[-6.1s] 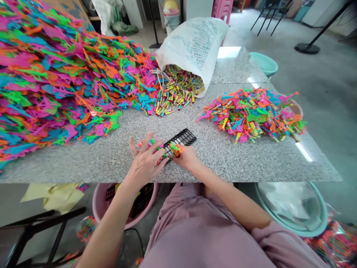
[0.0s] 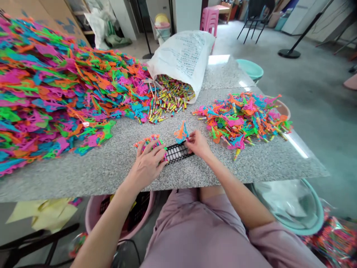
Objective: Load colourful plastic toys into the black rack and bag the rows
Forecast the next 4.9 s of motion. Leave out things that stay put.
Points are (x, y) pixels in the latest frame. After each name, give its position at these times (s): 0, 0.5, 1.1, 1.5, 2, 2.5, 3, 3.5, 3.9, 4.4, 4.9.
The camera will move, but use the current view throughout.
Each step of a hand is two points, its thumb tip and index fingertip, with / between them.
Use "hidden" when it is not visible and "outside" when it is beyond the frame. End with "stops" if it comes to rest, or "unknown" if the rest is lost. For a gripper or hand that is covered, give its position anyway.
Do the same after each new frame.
blue and orange plastic toy: (182, 134) (176, 153) (165, 158) (167, 155) hidden hidden hidden hidden hidden hidden hidden
green and orange plastic toy: (215, 134) (215, 134) (215, 134) (216, 136) (169, 144) (166, 142) (166, 144) hidden hidden hidden hidden
pink and blue plastic toy: (238, 144) (238, 144) (238, 144) (238, 144) (238, 144) (238, 144) (241, 151) (178, 150) (167, 156) stops
left hand: (165, 161)/(168, 156) (165, 161)/(168, 156) (167, 160)/(170, 150) (168, 161)/(167, 154) (165, 163)/(168, 157) (170, 163)/(171, 156) (169, 161)/(171, 157) (169, 162)/(171, 160) (166, 160)/(172, 149) (172, 160)/(172, 155) (171, 159)/(170, 155)
right hand: (186, 144)/(188, 139) (172, 161)/(175, 159) (171, 162)/(168, 158) (222, 140)/(219, 135) (167, 148)/(165, 145) (163, 149)/(161, 145) (237, 156)/(239, 154) (173, 161)/(174, 158) (169, 161)/(170, 158) (186, 162)/(184, 150) (206, 146)/(201, 142)

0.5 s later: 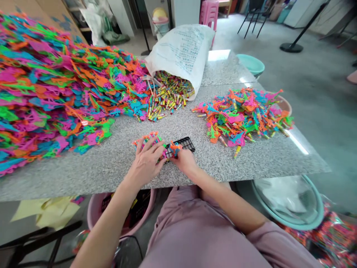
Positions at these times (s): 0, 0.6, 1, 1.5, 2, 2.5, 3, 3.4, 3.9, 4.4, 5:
blue and orange plastic toy: (175, 150) (164, 154) (165, 151) hidden hidden hidden hidden hidden hidden hidden hidden
green and orange plastic toy: (213, 134) (213, 134) (215, 132) (168, 140) (165, 138) (164, 140) hidden hidden hidden hidden hidden
pink and blue plastic toy: (238, 141) (238, 141) (238, 141) (238, 141) (238, 141) (241, 147) (177, 147) (167, 152) stops
orange and green plastic toy: hidden hidden hidden hidden hidden hidden hidden hidden hidden (197, 136) (191, 130)
left hand: (164, 157)/(167, 152) (167, 157)/(169, 147) (167, 157)/(167, 151) (164, 160)/(167, 153) (169, 159)/(171, 152) (168, 158)/(170, 154) (168, 158)/(170, 156) (166, 157)/(171, 145) (172, 156)/(171, 152) (170, 155)/(169, 151) (169, 157)/(169, 150)
right hand: (171, 158)/(175, 155) (170, 159)/(168, 155) (222, 136)/(219, 131) (167, 145)/(164, 142) (163, 146)/(161, 142) (236, 152)/(239, 150) (172, 158)/(173, 154) (169, 158)/(169, 155) (185, 158)/(184, 146) (206, 142)/(201, 139) (188, 140)/(186, 134)

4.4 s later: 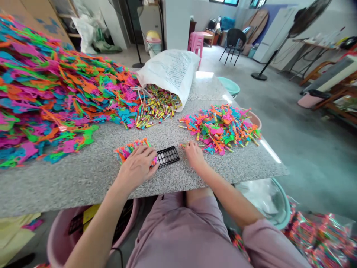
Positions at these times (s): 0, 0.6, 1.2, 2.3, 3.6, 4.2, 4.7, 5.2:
black plastic grid rack: (155, 160) (155, 160) (155, 161) (154, 162) (154, 160) (153, 161) (148, 163) (151, 163)
orange and green plastic toy: (185, 146) (179, 140) (156, 147) (152, 146) hidden hidden hidden hidden
pink plastic toy: hidden hidden hidden (194, 134) (156, 159) (157, 158) hidden hidden
blue and orange plastic toy: hidden hidden hidden hidden (182, 139) (186, 136) (175, 150) (161, 147)
left hand: (158, 163)/(157, 159) (156, 165)/(157, 159) (156, 165)/(157, 159) (157, 165)/(157, 162) (156, 162)/(162, 147) (158, 162)/(159, 159) stops
right hand: (192, 151)/(188, 148) (175, 149)/(174, 144) (154, 152)/(153, 151) (200, 138)/(202, 135) unknown

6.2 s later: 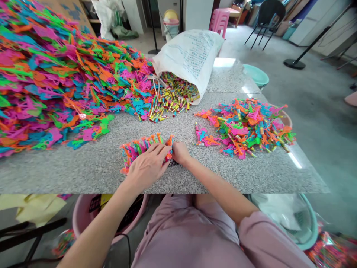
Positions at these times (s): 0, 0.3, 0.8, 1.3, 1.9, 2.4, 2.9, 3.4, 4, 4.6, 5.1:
pink and blue plastic toy: (200, 136) (200, 136) (200, 136) (200, 136) (204, 128) (179, 149) (173, 155) (168, 156) (169, 157) (168, 154) hidden
pink and orange plastic toy: (210, 141) (210, 141) (210, 141) (210, 141) (210, 141) (210, 141) (210, 141) (210, 141) (211, 146) (196, 146) (173, 140)
left hand: (168, 161)/(171, 153) (168, 161)/(171, 153) (169, 158)/(172, 151) (170, 159)/(171, 158) (169, 159)/(170, 155) (168, 158)/(172, 148) (168, 158)/(170, 150) (169, 160)/(172, 143) (170, 160)/(171, 151) stops
right hand: (168, 151)/(165, 149) (167, 149)/(164, 146) (166, 148)/(164, 147) (174, 144)/(170, 142) (201, 134)/(198, 132) (173, 158)/(174, 156) (170, 161)/(171, 158) (170, 159)/(169, 156) (204, 153)/(207, 149) (184, 154)/(184, 151) (169, 147)/(168, 144)

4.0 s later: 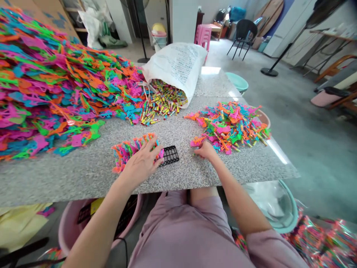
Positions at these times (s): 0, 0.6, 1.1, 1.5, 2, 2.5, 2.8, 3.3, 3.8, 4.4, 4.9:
pink and orange plastic toy: (197, 142) (184, 142) (163, 139) (160, 133) (157, 139) hidden hidden hidden hidden hidden hidden
blue and pink plastic toy: hidden hidden hidden hidden hidden hidden (185, 153) (179, 152) (166, 155) (168, 154) (161, 157)
right hand: (195, 152)/(197, 148) (176, 153)/(175, 151) (161, 148)/(160, 146) unknown

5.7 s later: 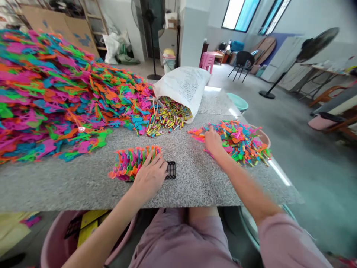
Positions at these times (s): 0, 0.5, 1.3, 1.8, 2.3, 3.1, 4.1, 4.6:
pink and orange plastic toy: (208, 136) (166, 156) (160, 155) (158, 149) hidden hidden hidden hidden
orange and pink plastic toy: (195, 132) (195, 132) (195, 132) (190, 140) (167, 163) (159, 162) stops
left hand: (166, 172)/(166, 169) (162, 172)/(166, 168) (159, 172)/(162, 168) (159, 170)/(161, 166) (158, 168)/(161, 165) (157, 167)/(160, 162) stops
right hand: (207, 137)/(202, 140) (163, 161)/(162, 159) (177, 152)/(173, 146) (185, 151)/(186, 143) (161, 171)/(167, 154) (200, 164)/(196, 155) (165, 158)/(165, 151) (162, 160)/(160, 157)

